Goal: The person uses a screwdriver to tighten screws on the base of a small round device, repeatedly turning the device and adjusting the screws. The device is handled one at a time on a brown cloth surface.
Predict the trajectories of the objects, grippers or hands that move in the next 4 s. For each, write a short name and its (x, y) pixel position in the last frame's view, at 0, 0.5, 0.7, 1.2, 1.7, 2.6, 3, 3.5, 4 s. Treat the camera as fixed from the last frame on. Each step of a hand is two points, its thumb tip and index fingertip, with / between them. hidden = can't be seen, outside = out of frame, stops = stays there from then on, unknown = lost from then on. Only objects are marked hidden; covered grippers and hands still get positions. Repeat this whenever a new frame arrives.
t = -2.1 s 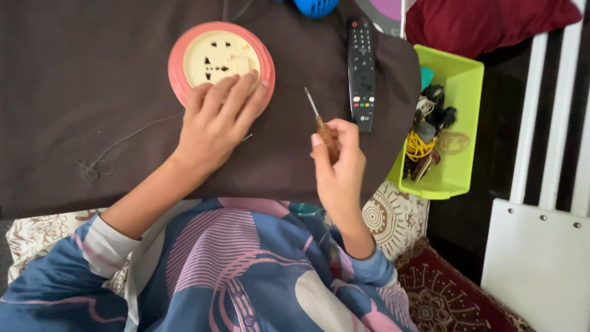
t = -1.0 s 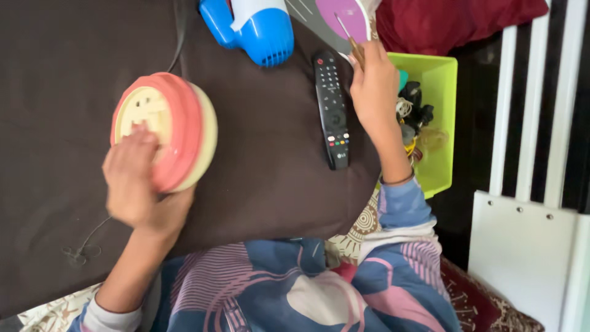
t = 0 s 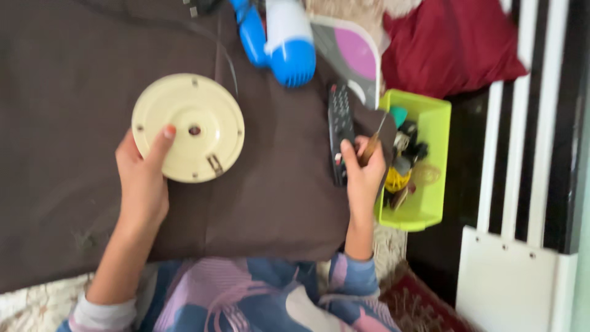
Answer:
round pink and cream extension reel: (188, 127) (197, 128) (199, 127) (208, 137) (226, 149) (232, 135) (232, 131) (244, 127) (257, 130)
screwdriver with amber handle: (372, 143) (373, 140) (371, 137) (389, 193) (360, 172) (298, 127) (340, 134) (338, 135) (323, 148)
left hand: (169, 129)/(168, 114) (179, 130)/(178, 112) (185, 131)/(180, 110) (204, 152)/(185, 116) (219, 172)/(207, 141) (229, 134)/(206, 103) (227, 130)/(208, 99) (242, 127)/(216, 91) (260, 133)/(242, 86)
right hand: (345, 147)/(353, 151) (345, 143)/(358, 150) (346, 141)/(358, 150) (371, 156)/(368, 162) (267, 165)/(262, 139) (286, 127)/(295, 111) (338, 138)/(352, 121) (337, 142)/(350, 124) (315, 150)/(322, 130)

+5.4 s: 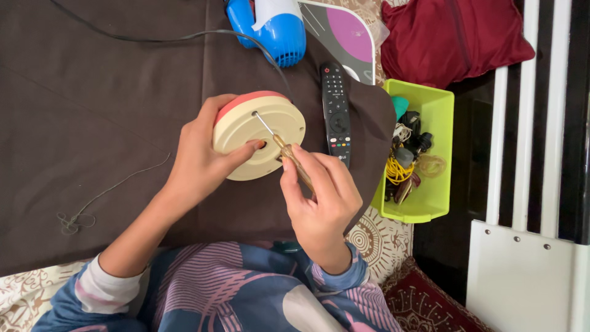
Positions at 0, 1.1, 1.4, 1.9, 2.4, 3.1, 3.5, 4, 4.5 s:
round pink and cream extension reel: (259, 136) (253, 118) (254, 131) (229, 131) (223, 130) (223, 132) (225, 132) (230, 126) (259, 130)
screwdriver with amber handle: (283, 148) (294, 135) (301, 128) (336, 174) (336, 185) (250, 138) (252, 138) (264, 131) (292, 145)
left hand: (261, 144)/(240, 101) (253, 137)/(236, 90) (251, 144)/(238, 90) (234, 139)/(212, 90) (230, 133)/(213, 88) (231, 135)/(212, 91) (230, 134)/(213, 91) (232, 129)/(217, 88) (256, 142)/(245, 98)
right hand: (287, 159)/(298, 146) (297, 142)/(301, 130) (313, 126)/(316, 118) (342, 155)/(340, 135) (318, 164)/(328, 147) (254, 151)/(257, 132) (254, 147)/(261, 129) (264, 141)/(270, 122) (303, 151)/(290, 166)

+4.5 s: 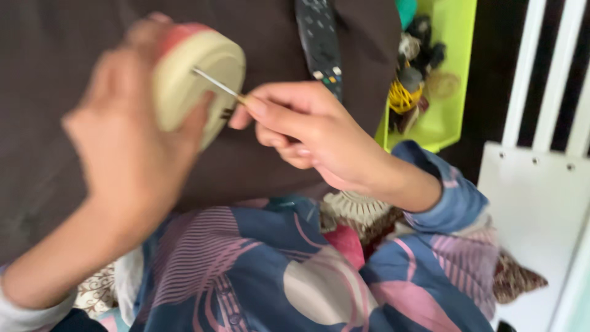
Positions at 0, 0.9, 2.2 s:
round pink and cream extension reel: (195, 85) (196, 72) (172, 146)
screwdriver with amber handle: (243, 100) (239, 62) (231, 105)
left hand: (198, 102)/(158, 41) (206, 88)/(165, 18) (195, 135)/(206, 123)
right hand: (260, 107)/(247, 128) (249, 74)/(246, 55) (249, 99)/(239, 87)

